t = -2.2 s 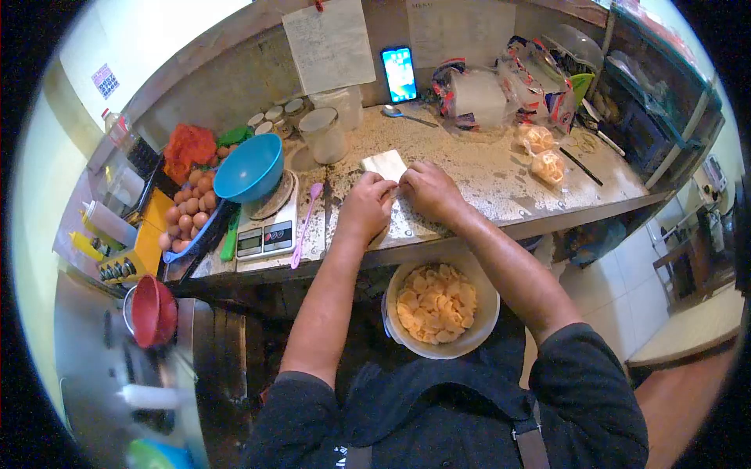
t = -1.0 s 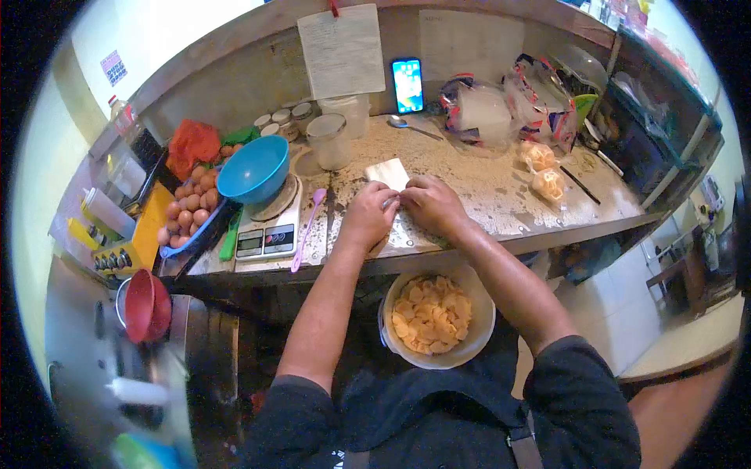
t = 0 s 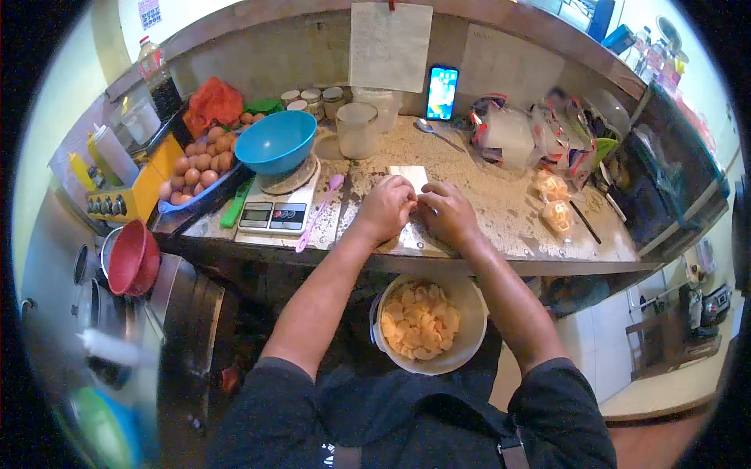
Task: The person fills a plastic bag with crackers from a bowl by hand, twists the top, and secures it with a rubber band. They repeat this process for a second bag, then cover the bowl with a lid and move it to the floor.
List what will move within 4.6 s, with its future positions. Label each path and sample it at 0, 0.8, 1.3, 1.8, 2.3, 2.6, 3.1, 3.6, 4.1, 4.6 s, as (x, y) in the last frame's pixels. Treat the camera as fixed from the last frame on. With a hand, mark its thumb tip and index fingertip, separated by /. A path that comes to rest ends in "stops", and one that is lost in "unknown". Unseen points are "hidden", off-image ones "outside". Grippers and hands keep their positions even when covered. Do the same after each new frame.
clear plastic bag: hidden hidden hidden (410, 225) (476, 222) (473, 208) (474, 261) (416, 333) (438, 360) (422, 337)
left hand: (412, 198)/(410, 197) (413, 203)/(408, 199) (415, 203)/(409, 198) (405, 202)/(405, 198) (412, 193)/(403, 190) (410, 196)/(402, 192) (443, 243)/(435, 219) (438, 363)/(438, 357) (432, 350)/(432, 346) (430, 355)/(419, 345)
right hand: (421, 204)/(422, 198) (423, 204)/(426, 199) (424, 202)/(424, 197) (419, 227)/(422, 221) (496, 200)/(499, 192) (491, 196)/(502, 173) (497, 253)/(501, 215) (439, 352)/(431, 345) (450, 357)/(453, 350) (420, 340)/(425, 345)

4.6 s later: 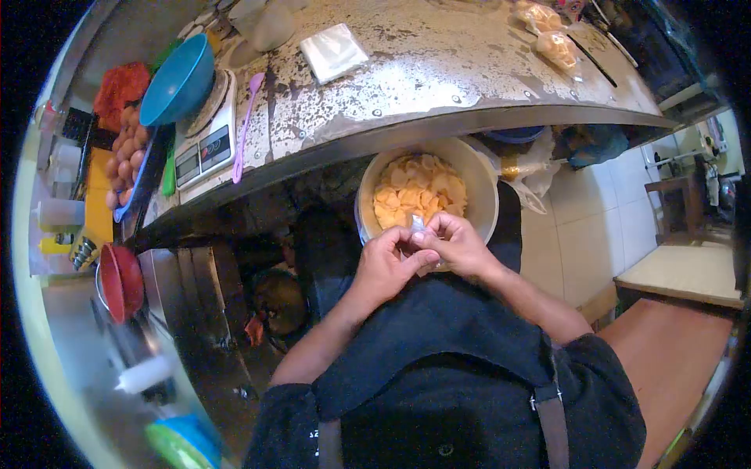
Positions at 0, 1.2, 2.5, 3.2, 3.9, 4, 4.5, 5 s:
clear plastic bag: (419, 230) (423, 258) (415, 251) (418, 244) (409, 212) stops
left hand: (434, 252)/(418, 241) (409, 248)/(405, 245) (409, 243)/(399, 234) (410, 228)/(403, 223) (386, 222)/(396, 226) (390, 222)/(398, 223) (410, 227)/(408, 217) (413, 211)/(405, 206)
right hand: (416, 234)/(426, 238) (434, 191)/(427, 182) (436, 211)/(434, 182) (427, 233)/(432, 219) (437, 207)/(442, 191) (441, 203)/(445, 186) (428, 235)/(426, 223) (456, 194)/(454, 168)

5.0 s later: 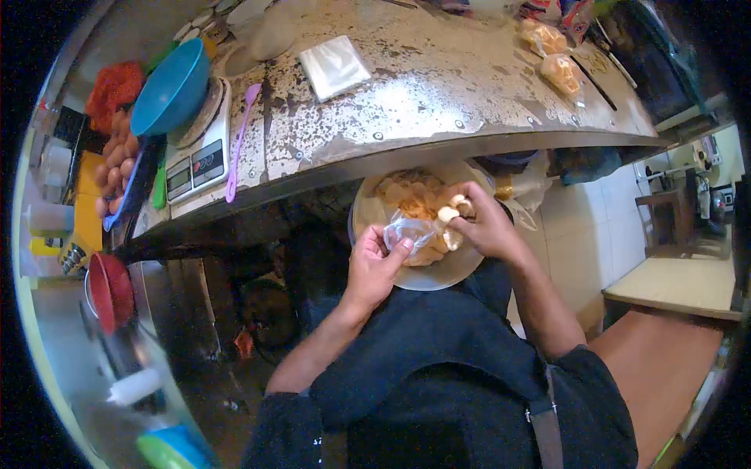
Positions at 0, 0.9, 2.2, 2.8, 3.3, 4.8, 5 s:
clear plastic bag: (408, 234) (419, 225) (413, 226) (419, 238) (423, 242) (420, 261) (416, 255)
handful of orange crackers: (453, 219) (447, 218) (428, 218) (428, 238) (424, 244) (424, 255) (417, 249)
left hand: (411, 237)/(402, 231) (427, 233)/(417, 228) (419, 225)/(419, 212) (420, 239)/(415, 225) (411, 246)/(410, 224) (418, 258)/(420, 230) (422, 255)/(420, 232)
right hand: (453, 219)/(451, 192) (447, 215)/(453, 189) (464, 201)/(465, 184) (434, 238)/(435, 222) (439, 241)/(432, 226) (434, 254)/(437, 236) (430, 259)/(434, 243)

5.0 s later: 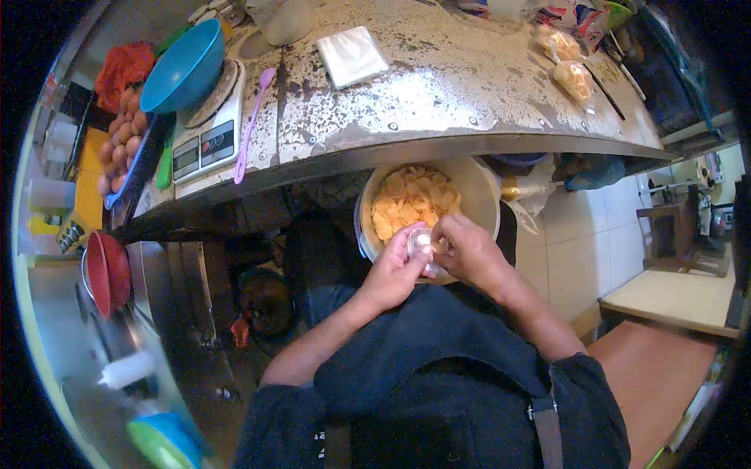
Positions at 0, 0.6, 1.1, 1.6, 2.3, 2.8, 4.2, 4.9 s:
clear plastic bag: (422, 249) (427, 258) (394, 252) (392, 244) (387, 238) (405, 228) (419, 219) (421, 213)
handful of orange crackers: hidden hidden hidden hidden hidden (454, 213) (453, 213) (436, 188)
left hand: (429, 249)/(427, 226) (418, 246)/(408, 241) (387, 233)/(377, 235) (385, 223)/(376, 226) (370, 233)/(362, 214) (398, 235)/(384, 206) (415, 228)/(402, 199) (416, 231)/(402, 197)
right hand: (436, 253)/(441, 238) (412, 192)/(413, 174) (414, 187)/(414, 173) outside/(594, 447) (400, 258)/(407, 254) (454, 224)/(446, 211) (445, 211)/(434, 200) (431, 171)/(427, 159)

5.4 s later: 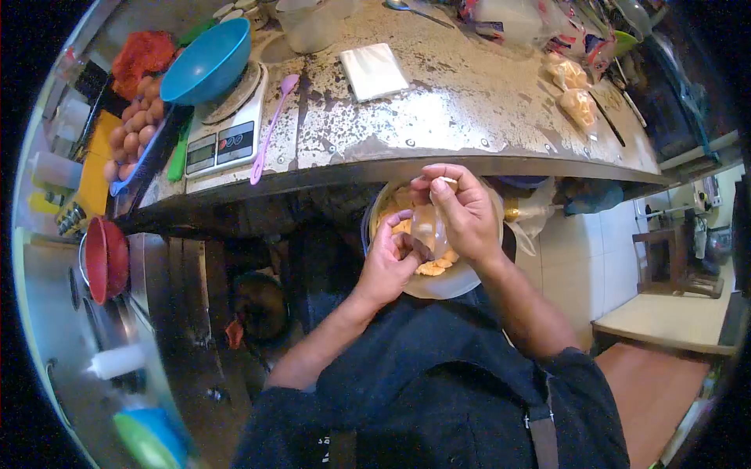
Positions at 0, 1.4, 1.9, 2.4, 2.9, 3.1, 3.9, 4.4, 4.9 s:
clear plastic bag: (428, 227) (427, 263) (438, 259) (406, 261) (410, 265) (407, 262) (425, 235) (435, 220) (429, 219)
handful of orange crackers: hidden hidden hidden hidden hidden hidden (462, 221) (452, 211) (434, 226)
left hand: (424, 246)/(410, 210) (485, 458)/(475, 449) (437, 234)/(429, 218) (405, 234)/(400, 231) (405, 239)/(400, 231) (405, 234)/(397, 231) (416, 218)/(410, 189) (432, 223)/(417, 189) (430, 227)/(412, 191)
right hand: (436, 181)/(427, 168) (446, 244)/(447, 240) (453, 235)/(447, 223) (431, 269)/(423, 250) (431, 274)/(427, 266) (431, 273)/(430, 267) (469, 224)/(473, 216) (459, 217)/(467, 210) (448, 229)/(448, 215)

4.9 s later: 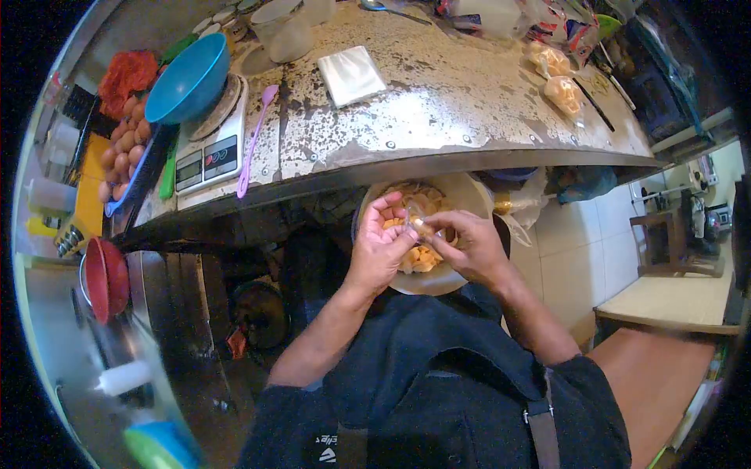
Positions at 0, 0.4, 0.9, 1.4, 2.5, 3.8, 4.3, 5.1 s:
clear plastic bag: (415, 219) (405, 248) (401, 269) (397, 270) (411, 243) (406, 249) (388, 201) (397, 235)
left hand: (416, 228)/(397, 193) (393, 252)/(380, 223) (379, 260)/(361, 243) (376, 263)/(357, 243) (392, 233)/(375, 217) (391, 234)/(372, 216) (394, 215)/(390, 202) (385, 237)/(383, 242)
right hand: (434, 229)/(434, 214) (448, 220)/(444, 201) (417, 276)/(417, 268) (429, 284)/(420, 273) (449, 233)/(446, 215) (415, 256)/(416, 226) (418, 221)/(415, 210) (414, 261)/(413, 256)

